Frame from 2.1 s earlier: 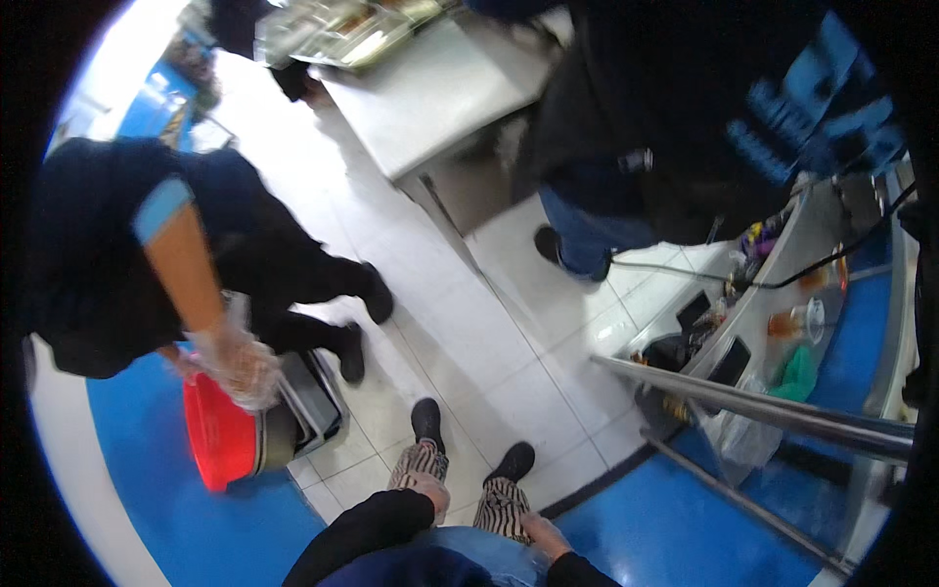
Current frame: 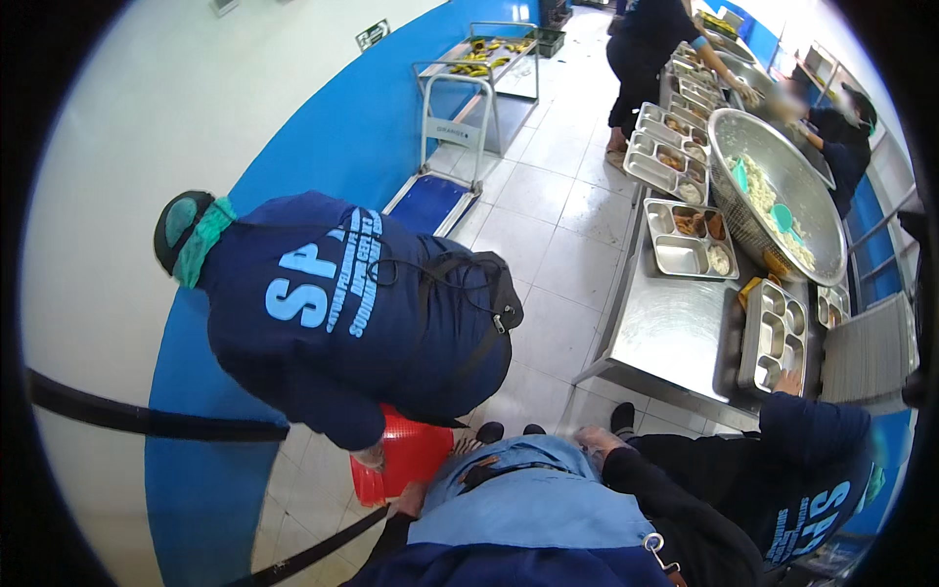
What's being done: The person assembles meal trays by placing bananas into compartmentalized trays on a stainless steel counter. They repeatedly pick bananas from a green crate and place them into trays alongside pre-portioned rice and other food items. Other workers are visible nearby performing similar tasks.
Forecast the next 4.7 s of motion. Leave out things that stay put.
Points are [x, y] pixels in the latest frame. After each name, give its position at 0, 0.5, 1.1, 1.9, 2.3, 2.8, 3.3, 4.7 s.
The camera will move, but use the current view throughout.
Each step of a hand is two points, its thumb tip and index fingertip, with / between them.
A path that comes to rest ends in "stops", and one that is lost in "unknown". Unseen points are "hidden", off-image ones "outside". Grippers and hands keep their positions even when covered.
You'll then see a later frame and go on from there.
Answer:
left hand: [430, 486]/[429, 482] [465, 456]/[465, 454] [456, 482]/[458, 481] [407, 523]/[407, 523] [394, 514]/[397, 514] [389, 499]/[393, 503] [383, 491]/[386, 490] [441, 293]/[444, 293]
right hand: [570, 441]/[571, 442] [623, 422]/[622, 420] [603, 391]/[604, 388] [496, 421]/[505, 423] [549, 457]/[555, 456] [520, 438]/[526, 442] [538, 448]/[544, 450] [596, 226]/[594, 231]

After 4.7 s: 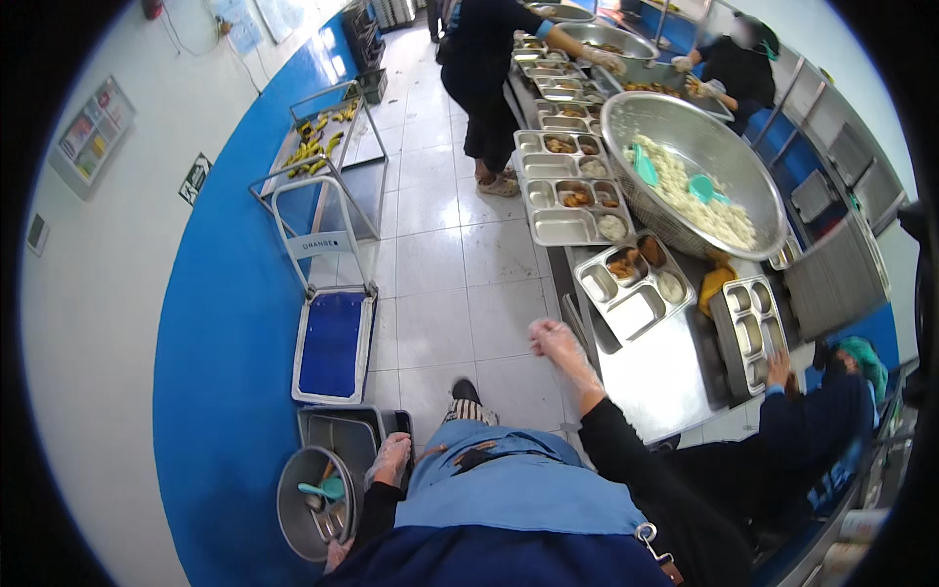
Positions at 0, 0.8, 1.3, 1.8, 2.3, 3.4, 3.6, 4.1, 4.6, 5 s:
left hand: [407, 440]/[408, 438] [382, 205]/[382, 208] [385, 32]/[389, 35] [393, 50]/[392, 54] [414, 31]/[412, 34] outside outside outside outside [472, 0]/[473, 3]
right hand: [532, 326]/[531, 330] [474, 167]/[476, 176] [407, 81]/[409, 86] [408, 63]/[411, 71] [443, 46]/[446, 51] [491, 7]/[492, 9] outside outside [486, 2]/[492, 4] [483, 1]/[490, 3]

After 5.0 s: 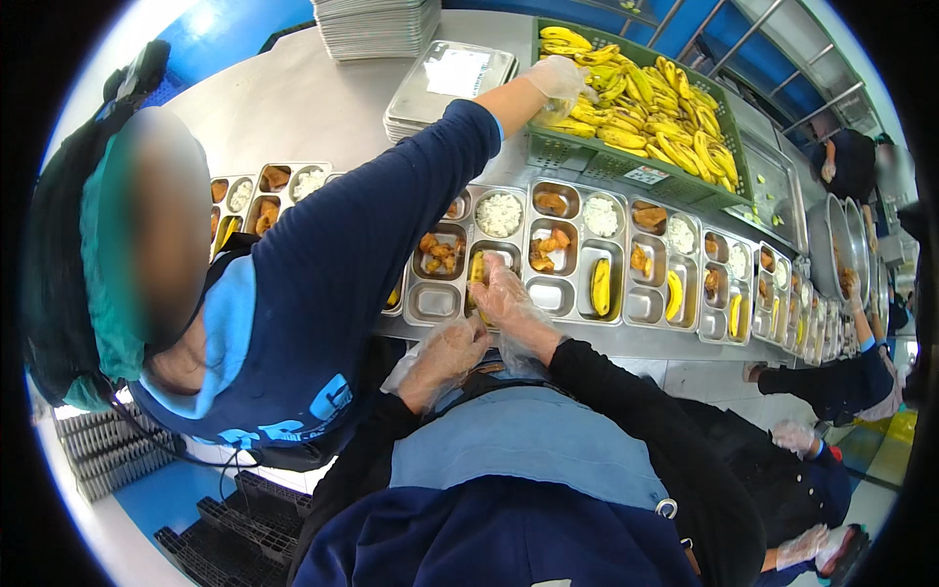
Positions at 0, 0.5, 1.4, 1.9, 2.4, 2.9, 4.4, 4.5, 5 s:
small yellow banana: hidden hidden [605, 112] [586, 274] [582, 276] [586, 281] stops
curved yellow banana: hidden hidden hidden hidden hidden hidden [714, 152] [709, 145] [804, 284]
left hand: [488, 339]/[478, 334] [478, 292]/[471, 275] [482, 279]/[474, 271] [484, 291]/[481, 282] [467, 314]/[460, 316] [434, 321]/[437, 330] [585, 322]/[584, 324] [589, 316]/[581, 318] [665, 314]/[647, 311]
right hand: [476, 283]/[489, 255] [491, 250]/[498, 254] [608, 124]/[612, 111] [580, 286]/[579, 276] [580, 281]/[580, 265] [600, 280]/[602, 274] [710, 178]/[715, 177] [696, 155]/[700, 161] [786, 284]/[795, 281]

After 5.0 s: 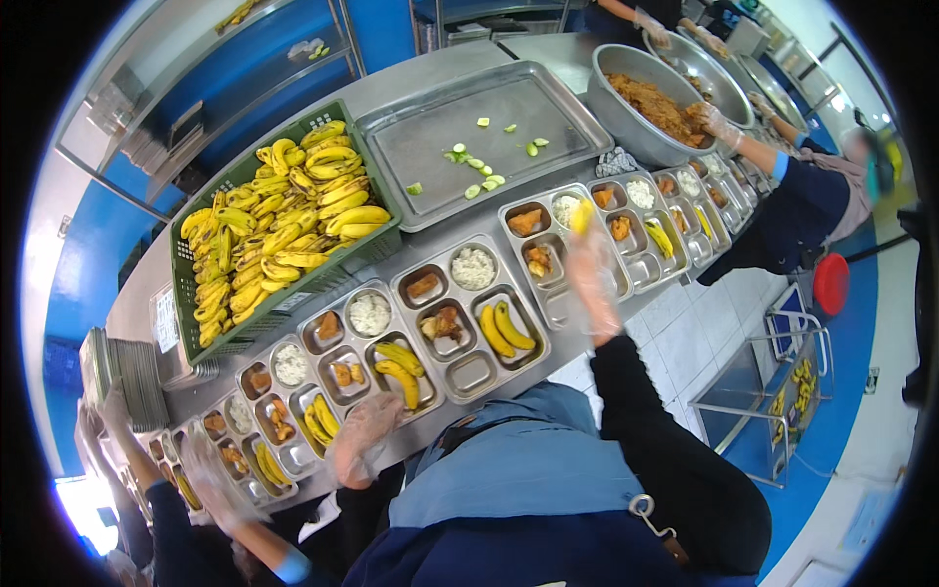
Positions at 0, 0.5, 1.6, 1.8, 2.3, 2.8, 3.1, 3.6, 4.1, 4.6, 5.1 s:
curved yellow banana: [581, 217] [587, 256] hidden hidden hidden hidden [609, 249] stops
greenish yellow banana: hidden hidden hidden hidden hidden [300, 202] [464, 255] [684, 224] [676, 215] stops
short yellow banana: hidden hidden hidden hidden hidden [359, 192] [513, 264] [678, 239] [689, 212] [708, 211] hidden
left hand: [401, 406]/[395, 406] [500, 382]/[487, 378] [401, 406]/[391, 396] [400, 397]/[392, 386] [409, 408]/[401, 398] [406, 421]/[398, 410] [431, 406]/[419, 394] [507, 354]/[488, 344] [549, 350]/[527, 345] [535, 376]/[516, 371] [472, 392]/[479, 399]
right hand: [568, 230]/[584, 211] [595, 275]/[594, 254] [364, 214]/[354, 205] [360, 217]/[355, 209] [354, 211]/[339, 197] [354, 198]/[342, 182] [499, 252]/[485, 259] [668, 244]/[674, 236] [691, 218]/[693, 212] [712, 218]/[716, 207] [697, 211]/[699, 201]

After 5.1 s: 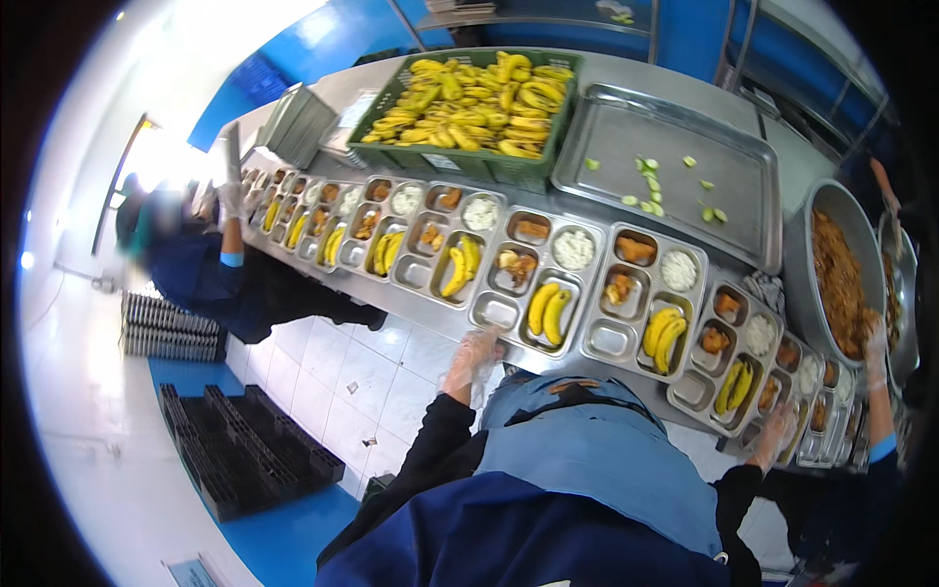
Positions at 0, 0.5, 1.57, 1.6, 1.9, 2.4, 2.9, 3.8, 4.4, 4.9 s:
yellow banana with green tip: hidden hidden hidden hidden hidden hidden hidden hidden [631, 83] [677, 95]
steel compartment meal tray: [332, 225] [332, 225] [334, 229] [335, 230] [367, 238] hidden hidden hidden hidden hidden
steel compartment meal tray: [381, 227] [381, 227] [382, 233] [383, 234] [403, 241] [468, 252] hidden hidden hidden hidden
steel compartment meal tray: [448, 242] [448, 242] [425, 243] stops
steel compartment meal tray: [538, 279] [538, 279] [513, 274] [511, 274] [506, 268] [509, 271] [493, 266] [505, 263] stops
steel compartment meal tray: [646, 301] [646, 301] [621, 285] [621, 285] [616, 285] [629, 288] [605, 278] [613, 273] stops
steel compartment meal tray: [729, 360] [729, 360] [694, 332] [692, 330] [690, 330] [697, 328] [682, 321] stops
steel compartment meal tray: [778, 404] [777, 397] [760, 368] [759, 366] [755, 358] [758, 355] [743, 350] [756, 349] stops
left hand: [497, 328]/[498, 339] [483, 321]/[491, 333] [492, 329]/[484, 321] [497, 330]/[491, 322] [538, 343]/[529, 333] [586, 355]/[559, 345] [618, 355]/[600, 344] [569, 356]/[561, 352] [521, 356]/[521, 355] [511, 351]/[511, 342]
right hand: [781, 405]/[792, 401] [777, 405]/[785, 398] [759, 379]/[767, 367] [757, 378]/[765, 366] [747, 369]/[757, 355] [768, 353]/[776, 338] [767, 365]/[771, 344] [725, 220]/[731, 195] [649, 103]/[645, 98] [681, 114]/[676, 108]

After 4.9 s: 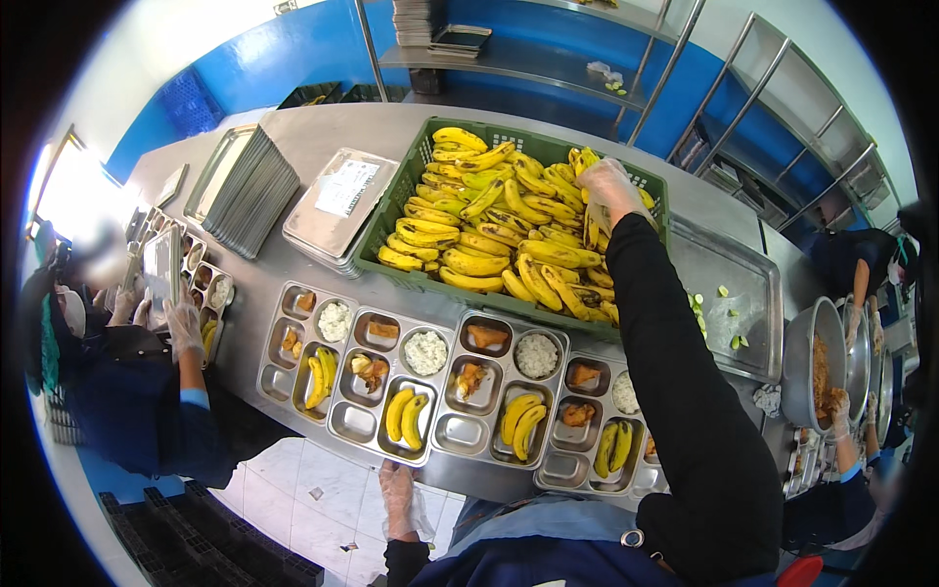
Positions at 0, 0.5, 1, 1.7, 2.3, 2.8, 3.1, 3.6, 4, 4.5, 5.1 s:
yellow banana with green tip: [590, 169] [617, 165] [540, 422] [840, 496] [839, 478] [727, 461] stops
plump yellow banana: hidden [594, 174] [531, 416] [696, 499] [749, 499] [727, 508] [687, 518] [655, 487] [731, 469] hidden hidden
steel compartment meal tray: hidden hidden [811, 462] [811, 462] [805, 463] [781, 473] [741, 459] [708, 443] [711, 434] stops
left hand: [405, 461]/[406, 451] [398, 460]/[392, 457] [541, 416]/[536, 386] [712, 477]/[706, 475] [766, 478]/[755, 470] [742, 487]/[730, 476] [700, 497]/[691, 486] [658, 465]/[657, 457] [734, 483]/[724, 471] [765, 490]/[749, 486] [794, 475]/[783, 472]
right hand: [594, 190]/[589, 184] [595, 174]/[597, 180] [530, 457]/[521, 450] [805, 497]/[811, 497] [816, 476]/[820, 478] [777, 482]/[779, 479] [738, 468]/[738, 468] [699, 451]/[703, 450] [722, 483]/[723, 462] [844, 465]/[845, 467] [832, 387]/[833, 386]

